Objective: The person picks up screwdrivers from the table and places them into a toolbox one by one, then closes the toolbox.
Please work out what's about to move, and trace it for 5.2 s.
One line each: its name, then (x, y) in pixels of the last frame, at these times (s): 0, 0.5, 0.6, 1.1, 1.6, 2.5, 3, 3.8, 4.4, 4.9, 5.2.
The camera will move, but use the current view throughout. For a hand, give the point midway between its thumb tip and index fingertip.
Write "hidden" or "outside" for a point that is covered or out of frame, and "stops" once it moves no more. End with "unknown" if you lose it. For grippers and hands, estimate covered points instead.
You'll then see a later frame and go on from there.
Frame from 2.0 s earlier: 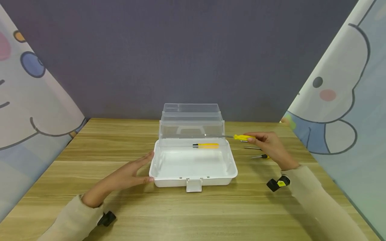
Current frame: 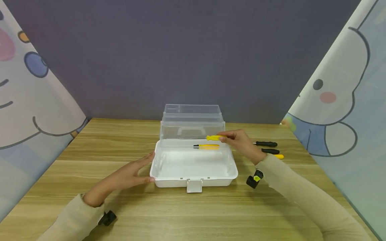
long yellow-handled screwdriver: (208, 138) (205, 139) (205, 139) (203, 138) (202, 139) (200, 142) stops
right hand: (219, 138) (215, 138) (215, 138) (213, 137) (212, 138) (210, 143) (210, 143) (211, 143) (215, 142) (220, 143) (224, 143)

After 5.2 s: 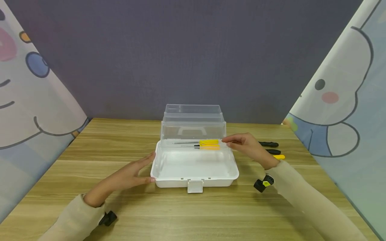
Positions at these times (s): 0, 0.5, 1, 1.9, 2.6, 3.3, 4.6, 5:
right hand: (225, 144) (236, 145) (241, 148) (251, 152) (259, 152) (269, 151) (279, 154) (284, 153)

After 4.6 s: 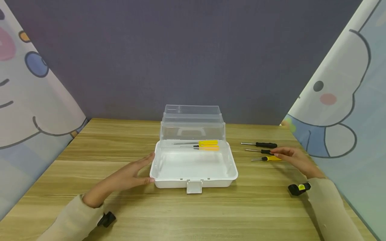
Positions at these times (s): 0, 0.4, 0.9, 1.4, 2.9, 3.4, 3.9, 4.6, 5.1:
right hand: (278, 155) (283, 154) (285, 154) (286, 154) (282, 157) (283, 160) (282, 161) stops

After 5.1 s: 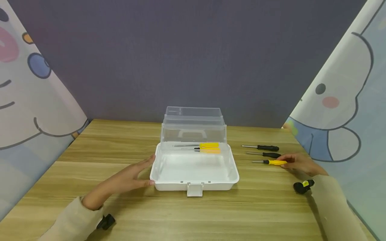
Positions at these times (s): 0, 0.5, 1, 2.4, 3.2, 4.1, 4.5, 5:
yellow screwdriver with black collar: (270, 162) (270, 162) (270, 162) (265, 155) (262, 148) (252, 144) (245, 140) (233, 142)
right hand: (283, 166) (284, 165) (284, 165) (279, 159) (275, 151) (265, 147) (257, 143) (245, 145)

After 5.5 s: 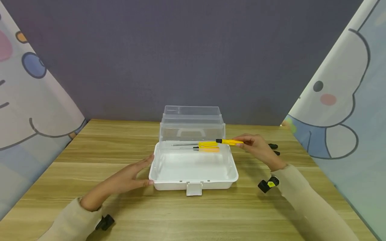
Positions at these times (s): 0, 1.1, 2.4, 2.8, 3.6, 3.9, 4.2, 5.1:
yellow screwdriver with black collar: (224, 141) (213, 135) (201, 135) (201, 138) stops
right hand: (236, 143) (224, 137) (213, 135) (212, 137) (211, 140) (211, 141) (211, 140) (218, 137)

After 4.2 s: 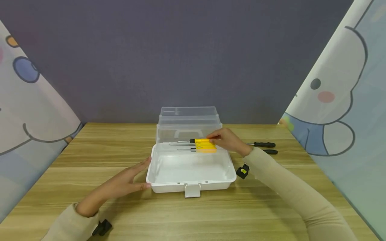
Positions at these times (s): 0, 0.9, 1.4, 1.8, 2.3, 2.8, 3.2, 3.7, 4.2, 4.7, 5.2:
right hand: (208, 141) (215, 138) (218, 139) (221, 139) (227, 140) (235, 141) (241, 142) (251, 145) (262, 145) (274, 146) (276, 147)

